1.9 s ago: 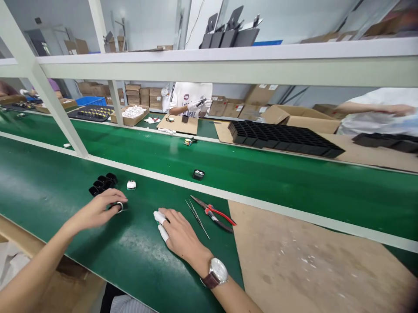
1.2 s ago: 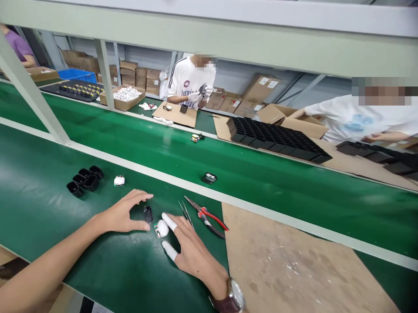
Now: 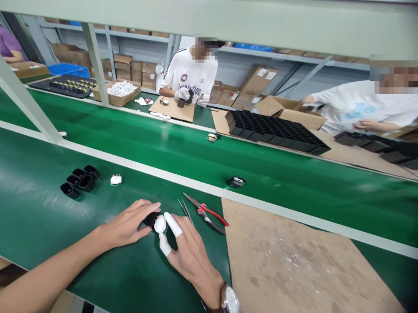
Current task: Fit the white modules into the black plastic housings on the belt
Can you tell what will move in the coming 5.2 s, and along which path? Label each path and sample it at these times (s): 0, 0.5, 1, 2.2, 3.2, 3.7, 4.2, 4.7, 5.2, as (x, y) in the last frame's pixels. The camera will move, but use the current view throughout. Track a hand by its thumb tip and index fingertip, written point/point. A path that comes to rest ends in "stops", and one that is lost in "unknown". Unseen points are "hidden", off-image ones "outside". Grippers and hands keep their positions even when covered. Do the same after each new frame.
black plastic housing: (150, 221) (153, 220) (156, 225) (153, 229) (143, 230) (147, 231) (148, 233) (157, 230) (169, 230)
white module: (160, 224) (161, 220) (162, 223) (159, 227) (148, 228) (152, 229) (153, 231) (165, 227) (172, 229)
metal tweezers: (185, 209) (185, 209) (185, 209) (164, 218) (167, 224) (167, 225) (167, 224) (175, 211) (179, 211)
left hand: (148, 225)/(160, 204) (152, 228)/(160, 203) (152, 229)/(158, 201) (155, 235)/(162, 203) (153, 236)/(164, 203) (154, 236)/(165, 204) (154, 236)/(166, 204) (153, 237)/(159, 229) (152, 235)/(159, 234)
right hand: (168, 232)/(165, 212) (167, 233)/(164, 221) (169, 223)/(166, 214) (183, 230)/(173, 234) (176, 232)/(171, 239) (181, 231)/(174, 236) (181, 232)/(173, 236) (186, 220)/(177, 212) (177, 223)/(169, 217)

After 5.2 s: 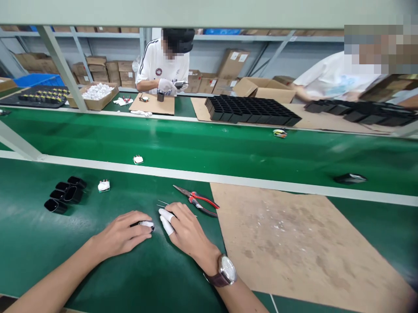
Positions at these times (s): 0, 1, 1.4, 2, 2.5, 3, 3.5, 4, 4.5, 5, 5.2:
black plastic housing: (145, 227) (150, 193) (150, 186) (150, 175) stops
white module: (148, 224) (153, 186) (152, 180) (149, 170) stops
black plastic housing: (55, 206) (55, 206) (55, 206) (55, 206) (51, 208) (113, 212) (138, 202) (141, 203) (145, 213) stops
white module: (138, 160) (138, 160) (138, 160) (163, 199) (143, 218) (151, 219) (153, 218) (154, 215) stops
metal tweezers: (168, 205) (172, 198) (174, 194) (173, 196) (179, 206) stops
left hand: (146, 234)/(152, 231) (135, 179)/(131, 179) (143, 157)/(143, 153) (161, 200)/(164, 185) (62, 211)/(56, 206) (114, 221)/(114, 220) (139, 211)/(143, 187) (142, 213)/(140, 187) (143, 220)/(150, 197) (142, 221)/(151, 198) (145, 222)/(152, 200)
right hand: (168, 217)/(159, 213) (184, 209)/(173, 198) (182, 208)/(174, 200) (184, 208)/(174, 202) (147, 226)/(144, 212) (166, 226)/(151, 216) (167, 225)/(152, 206) (163, 218)/(154, 206) (162, 221)/(158, 204) (162, 223)/(156, 205) (162, 224)/(156, 205)

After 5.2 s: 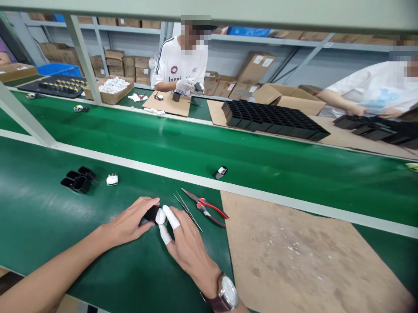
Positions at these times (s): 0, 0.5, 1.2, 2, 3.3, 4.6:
white module: (161, 217) (161, 218) (155, 213) (159, 216) (155, 218) (152, 215)
right hand: (168, 227)/(164, 206) (168, 226)/(164, 207) (159, 228)/(156, 223) (169, 226)/(165, 215) (165, 227)/(160, 213) (155, 230)/(152, 217)

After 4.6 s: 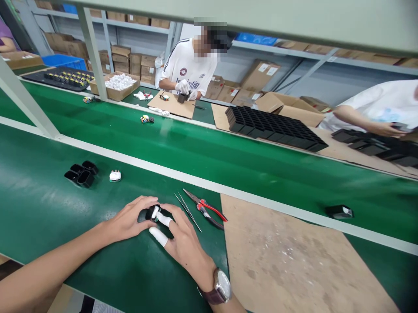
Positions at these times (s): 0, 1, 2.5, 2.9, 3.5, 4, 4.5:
metal tweezers: (188, 212) (168, 214) (165, 215) (176, 207) (186, 211) (186, 211) (174, 206)
left hand: (154, 222)/(158, 198) (151, 218)/(159, 196) (154, 220)/(161, 202) (154, 222)/(160, 216) (154, 220)/(159, 221) (153, 220)/(157, 221) (153, 221)/(159, 204)
right hand: (157, 227)/(156, 214) (184, 222)/(175, 223) (179, 226)/(170, 230) (189, 214)/(180, 209) (172, 224)/(160, 217) (166, 222)/(156, 214) (186, 216)/(176, 207)

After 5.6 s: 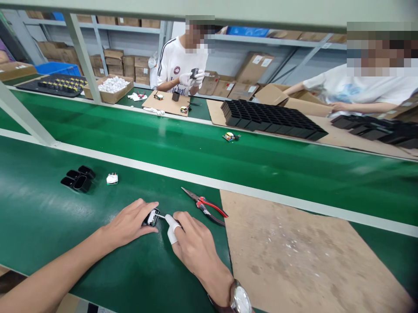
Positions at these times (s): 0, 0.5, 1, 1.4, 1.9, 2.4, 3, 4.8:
black plastic housing: (150, 218) (148, 218) (147, 218) (146, 217) (159, 223) (179, 234) (187, 225) (235, 166)
white module: (153, 217) (151, 217) (150, 217) (150, 215) (162, 223) (185, 233) (196, 222) (242, 163)
metal tweezers: (163, 217) (161, 220) (164, 220) (173, 206) (176, 203) (176, 203) (180, 204) (182, 203)
white module: outside outside outside outside outside outside outside (113, 140)
left hand: (156, 229)/(158, 204) (155, 229)/(157, 203) (154, 226)/(158, 204) (152, 226)/(156, 208) (151, 225)/(160, 217) (149, 223)/(156, 224) (151, 198)/(147, 196) (121, 140)/(114, 138)
right hand: (179, 227)/(171, 233) (179, 229)/(169, 233) (181, 229)/(173, 236) (185, 214)/(177, 211) (185, 212)/(180, 203) (183, 214)/(176, 206) (186, 214)/(180, 201) (187, 212)/(180, 206)

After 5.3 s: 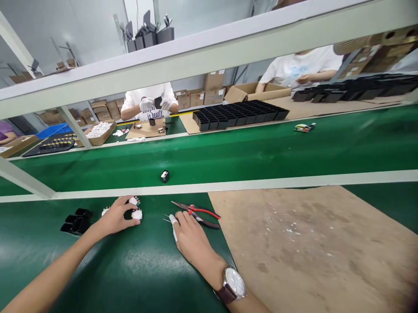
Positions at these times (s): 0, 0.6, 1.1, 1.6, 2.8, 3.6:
metal tweezers: (168, 218) (186, 230) stops
black plastic housing: (80, 226) (78, 226) (98, 227) (136, 236) (138, 249) (143, 251)
white module: (137, 215) (136, 219) (134, 221) (150, 239) (143, 247) (143, 250)
left hand: (138, 221)/(138, 209) (76, 234)/(77, 222) (96, 236)/(94, 235) (136, 246)/(135, 229) (145, 260)/(142, 235) (146, 259)/(144, 238)
right hand: (178, 228)/(173, 222) (180, 230)/(168, 220) (143, 235)/(130, 224) (157, 243)/(147, 231) (152, 254)/(139, 238) (150, 256)/(138, 239)

